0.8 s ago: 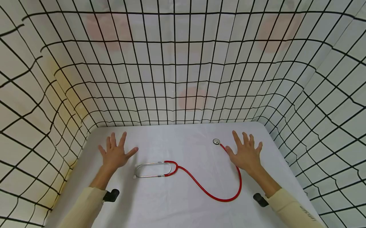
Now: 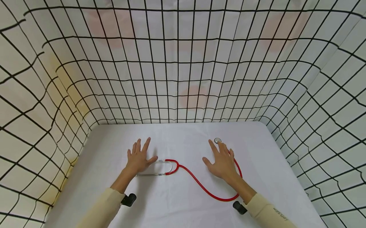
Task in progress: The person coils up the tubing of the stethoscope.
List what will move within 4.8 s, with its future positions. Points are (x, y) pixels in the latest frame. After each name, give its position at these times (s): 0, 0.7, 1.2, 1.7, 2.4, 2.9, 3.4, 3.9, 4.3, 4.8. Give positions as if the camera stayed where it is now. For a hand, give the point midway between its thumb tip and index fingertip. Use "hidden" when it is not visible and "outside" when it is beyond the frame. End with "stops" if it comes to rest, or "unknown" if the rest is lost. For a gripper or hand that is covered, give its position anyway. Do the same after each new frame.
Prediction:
stethoscope with red tubing: (179, 165) (179, 165) (179, 165) (179, 165) (180, 165) (180, 165) (183, 160) (184, 159) (186, 158) (193, 155)
left hand: (156, 147) (157, 159) (152, 165) (153, 169) (152, 169) (152, 167) (156, 166) (158, 166) (160, 166) (166, 163)
right hand: (209, 149) (199, 161) (193, 165) (191, 170) (193, 172) (194, 169) (197, 164) (198, 163) (200, 162) (207, 158)

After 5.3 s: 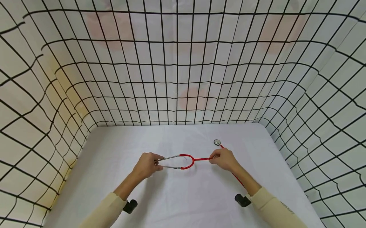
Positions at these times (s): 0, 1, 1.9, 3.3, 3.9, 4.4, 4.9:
stethoscope with red tubing: (194, 160) (193, 154) (190, 153) (205, 166) (204, 156) (197, 139) (185, 135)
left hand: (166, 163) (164, 156) (160, 158) (185, 166) (185, 159) (181, 151) (171, 147)
right hand: (212, 159) (214, 167) (214, 153) (195, 153) (193, 154) (190, 153) (186, 159)

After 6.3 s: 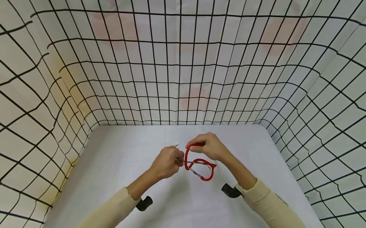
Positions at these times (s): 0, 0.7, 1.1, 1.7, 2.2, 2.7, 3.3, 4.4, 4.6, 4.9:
stethoscope with red tubing: (198, 161) (202, 156) (202, 148) (190, 135) (182, 132) (181, 136) (191, 154) (198, 153) (199, 151) (194, 146)
left hand: (184, 163) (188, 160) (189, 154) (179, 144) (172, 142) (170, 146) (178, 157) (187, 157) (188, 155) (185, 150)

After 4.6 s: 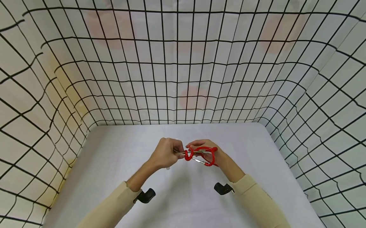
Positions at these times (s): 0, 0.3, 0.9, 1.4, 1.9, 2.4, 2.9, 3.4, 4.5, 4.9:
stethoscope with red tubing: (197, 150) (193, 145) (179, 134) (175, 132) (185, 147) (194, 155) (196, 147) (187, 134) (180, 140) (185, 151)
left hand: (186, 155) (184, 150) (171, 143) (166, 141) (174, 152) (183, 158) (186, 153) (178, 141) (169, 148) (174, 153)
right hand: (191, 146) (189, 150) (183, 156) (190, 150) (191, 144) (195, 141) (194, 144) (193, 150) (191, 148) (191, 145)

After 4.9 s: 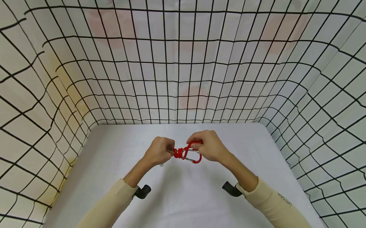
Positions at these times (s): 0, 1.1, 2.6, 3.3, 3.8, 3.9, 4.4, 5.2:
stethoscope with red tubing: (186, 150) (193, 151) (179, 140) (182, 137) (181, 136) stops
left hand: (175, 153) (183, 153) (171, 146) (173, 143) (174, 141) stops
right hand: (192, 144) (196, 150) (190, 144) (195, 138) (198, 130) (197, 130) (195, 130) (199, 130)

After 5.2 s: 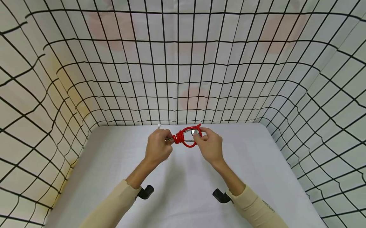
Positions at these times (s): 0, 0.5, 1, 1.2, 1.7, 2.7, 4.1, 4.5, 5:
stethoscope with red tubing: (183, 135) (183, 134) (181, 134) (181, 134) (181, 136) (181, 138) (184, 151) (184, 154) (184, 156)
left hand: (175, 140) (175, 138) (173, 139) (173, 140) (174, 141) (175, 142) (179, 153) (177, 155) (177, 157)
right hand: (198, 131) (203, 130) (201, 130) (203, 130) (203, 133) (201, 138) (201, 150) (200, 154) (200, 156)

